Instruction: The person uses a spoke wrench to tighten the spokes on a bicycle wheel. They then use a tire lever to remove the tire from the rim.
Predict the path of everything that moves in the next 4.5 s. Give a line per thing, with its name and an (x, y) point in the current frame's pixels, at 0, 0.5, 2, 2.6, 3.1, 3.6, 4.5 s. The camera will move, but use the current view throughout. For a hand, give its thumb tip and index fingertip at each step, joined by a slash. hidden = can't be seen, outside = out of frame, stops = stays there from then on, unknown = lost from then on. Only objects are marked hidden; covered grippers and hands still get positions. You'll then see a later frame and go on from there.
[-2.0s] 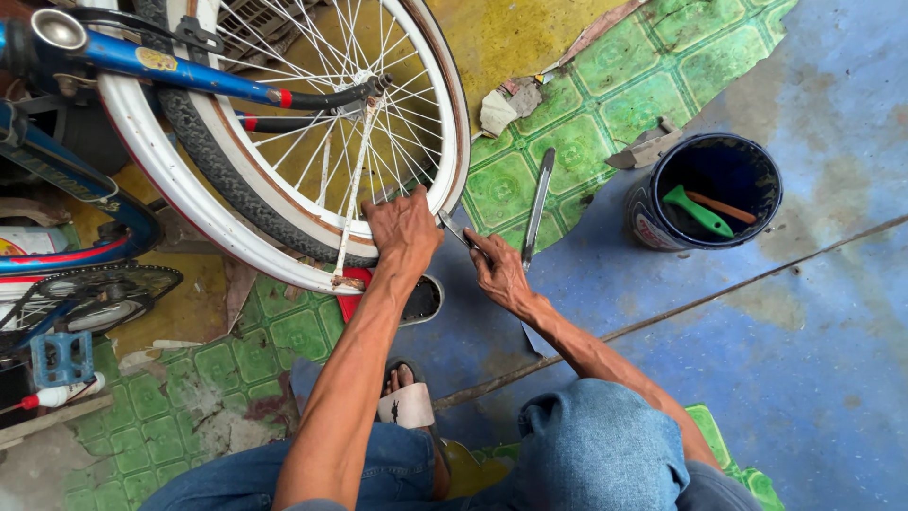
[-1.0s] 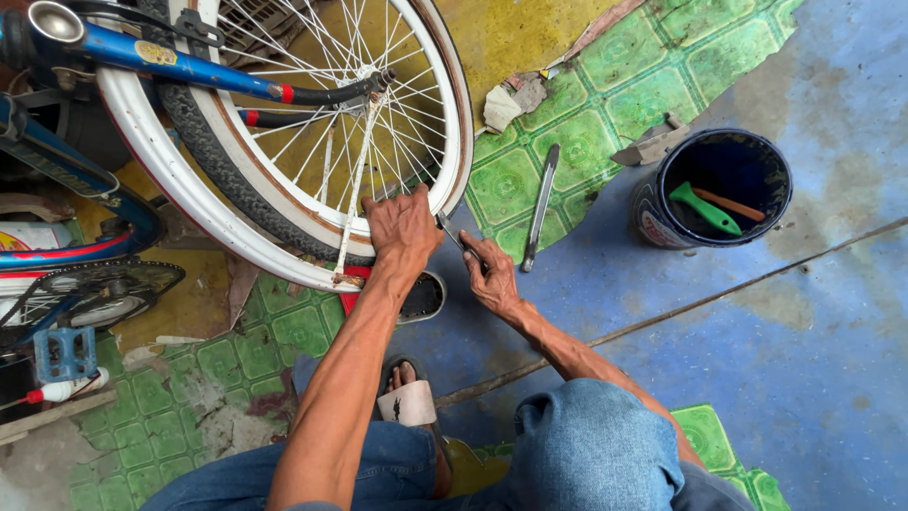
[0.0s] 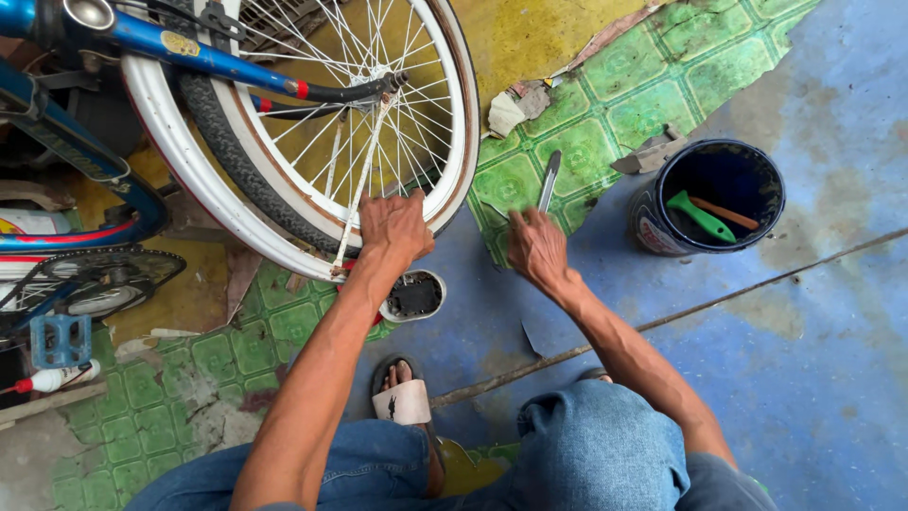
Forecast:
metal tire lever: (481, 235) (504, 233) (504, 233) (504, 233) (512, 214) (519, 197) (487, 251)
metal tire lever: (548, 187) (548, 187) (548, 187) (548, 187) (548, 187) (517, 194) (481, 248)
white-rimmed bicycle wheel: (340, 88) (341, 86) (340, 88) (312, 91) (276, 104) (276, 104) (335, 97)
left hand: (415, 237)/(412, 207) (409, 236)/(403, 214) (378, 257)/(379, 231) (398, 258)/(401, 222) (442, 265)/(457, 239) (450, 438)/(487, 415) (428, 212)/(429, 195)
right hand: (510, 233)/(504, 208) (473, 210)/(459, 175) (456, 217)/(447, 196) (608, 206)/(635, 177) (503, 256)/(522, 228) (485, 215)/(516, 218) (455, 281)/(483, 281)

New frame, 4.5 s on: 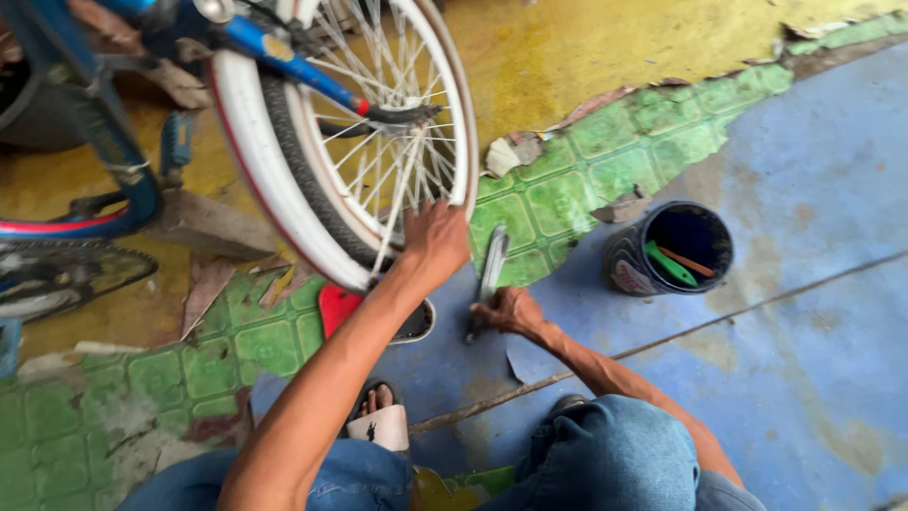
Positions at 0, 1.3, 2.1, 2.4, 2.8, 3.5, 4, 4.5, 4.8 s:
metal tire lever: (492, 278) (513, 234) stops
metal tire lever: (487, 275) (489, 254) stops
white-rimmed bicycle wheel: (376, 119) (346, 104) stops
left hand: (456, 236)/(456, 221) (539, 154)/(518, 90) (712, 250)/(685, 174) outside outside outside outside (842, 82)/(853, 33) (725, 41)/outside
right hand: (466, 304)/(490, 306) (582, 105)/(598, 36) outside outside outside outside outside outside outside

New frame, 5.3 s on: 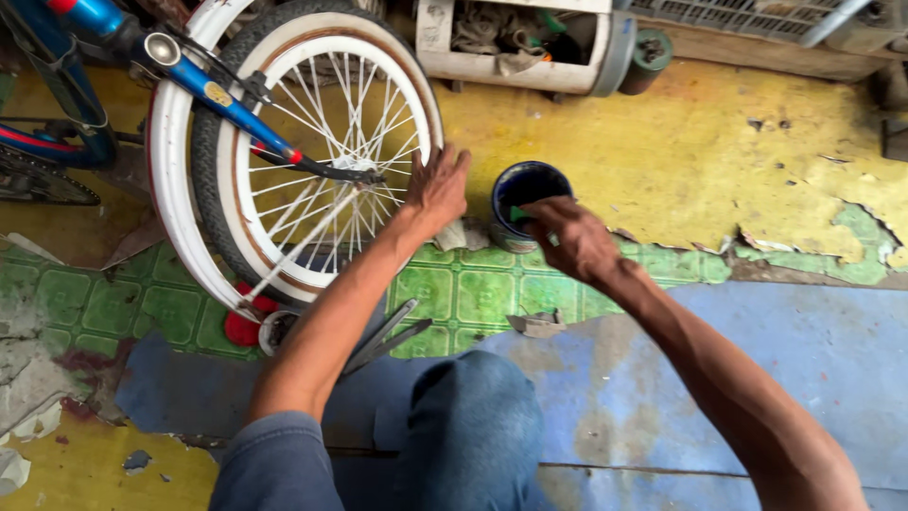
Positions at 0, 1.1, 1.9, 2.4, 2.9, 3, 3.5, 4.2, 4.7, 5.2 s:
white-rimmed bicycle wheel: (321, 159) (336, 170) (345, 165) (348, 163) (351, 161) (350, 163) stops
left hand: (456, 189)/(463, 155) (417, 270)/(405, 250) (396, 288)/(390, 275) (391, 284)/(385, 268) (389, 287)/(388, 267) (386, 291)/(387, 271) (385, 291)/(385, 264) (404, 221)/(359, 200) (394, 211)/(370, 212) (404, 205)/(381, 223)
right hand: (530, 228)/(525, 208) (417, 232)/(406, 222) (411, 257)/(412, 249) (412, 258)/(412, 256) (403, 261)/(405, 248) (404, 268)/(403, 242) (407, 247)/(406, 242) (411, 244)/(402, 240) (410, 241)/(400, 238) (413, 243)/(396, 236)

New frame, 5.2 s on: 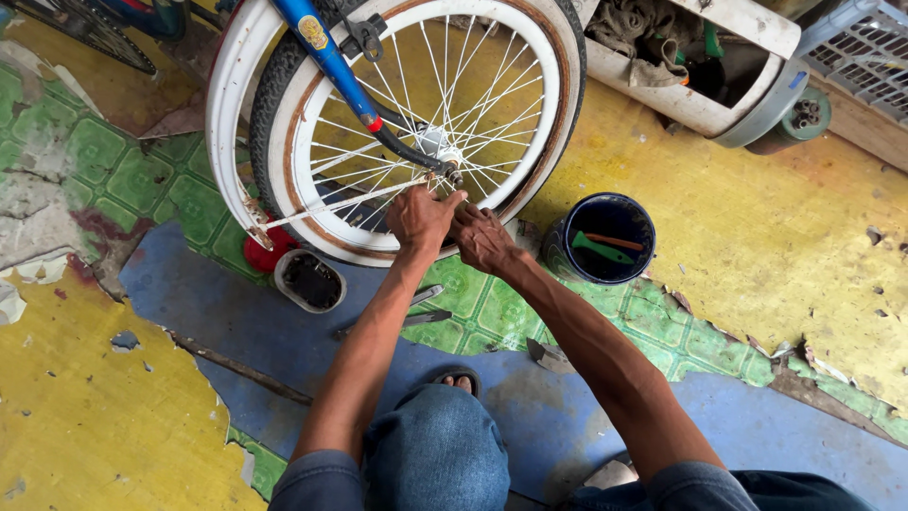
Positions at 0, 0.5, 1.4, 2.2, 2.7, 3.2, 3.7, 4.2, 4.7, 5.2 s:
black rubber inner tube: hidden (497, 210) (503, 220) (505, 209) (524, 213) (479, 182) (505, 195) (502, 178) (524, 178) (508, 197)
left hand: (466, 197)/(435, 205) (462, 199)/(434, 205) (460, 194)/(430, 194) (455, 197)/(431, 206) (457, 196)/(431, 187) (460, 189)/(429, 179) (460, 195)/(436, 207) (456, 200)/(426, 193) (449, 195)/(423, 193) (448, 196)/(424, 197)
right hand: (460, 237)/(445, 222) (457, 244)/(439, 223) (455, 277)/(442, 261) (513, 139)/(542, 134) (535, 142)/(537, 131) (479, 220)/(480, 217) (501, 247)/(499, 238) (496, 79)/(529, 49) (539, 67)/(545, 52) (491, 145)/(484, 136)

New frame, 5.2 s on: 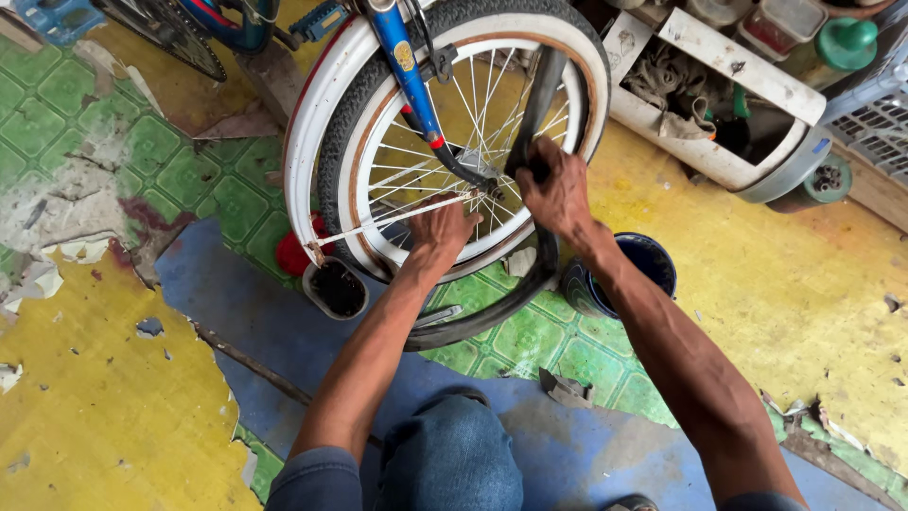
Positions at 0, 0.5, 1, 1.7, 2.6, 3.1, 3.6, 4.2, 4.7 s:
left hand: (480, 221)/(457, 220) (481, 221)/(459, 216) (486, 224)/(453, 211) (382, 157)/(363, 133) (356, 156)/(344, 140) (443, 154)/(427, 119) (449, 132)/(425, 128) (439, 161)/(408, 137) (442, 173)/(404, 150)
right hand: (531, 177)/(525, 168) (552, 171)/(550, 166) (548, 86)/(570, 59) (448, 147)/(470, 105) (438, 74)/(463, 50) (483, 93)/(485, 91) (575, 138)/(577, 132) (549, 156)/(544, 138) (490, 172)/(487, 155)

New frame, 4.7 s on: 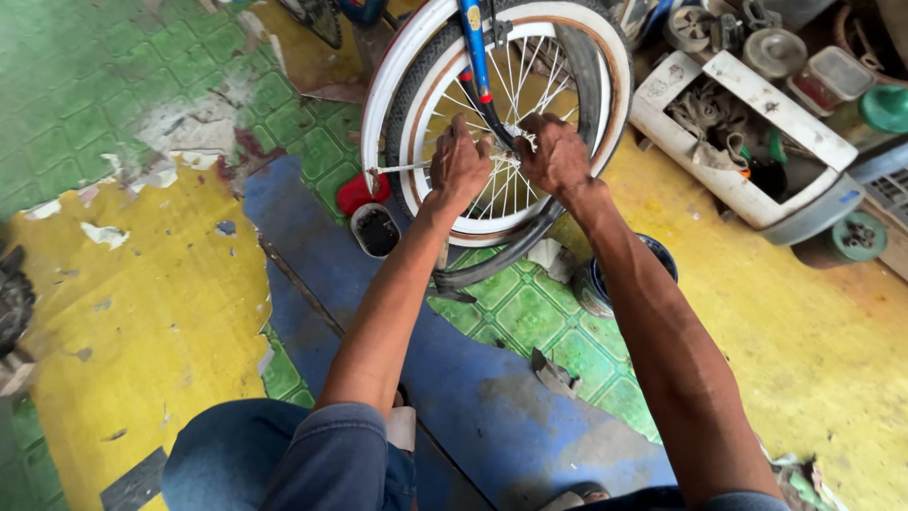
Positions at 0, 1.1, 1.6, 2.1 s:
left hand: (486, 140)/(461, 117) (499, 187)/(482, 153) (489, 185)/(547, 198) (529, 212)/(562, 226)
right hand: (522, 141)/(524, 129) (516, 165)/(516, 160) (629, 176)/(584, 190) (613, 250)/(620, 255)

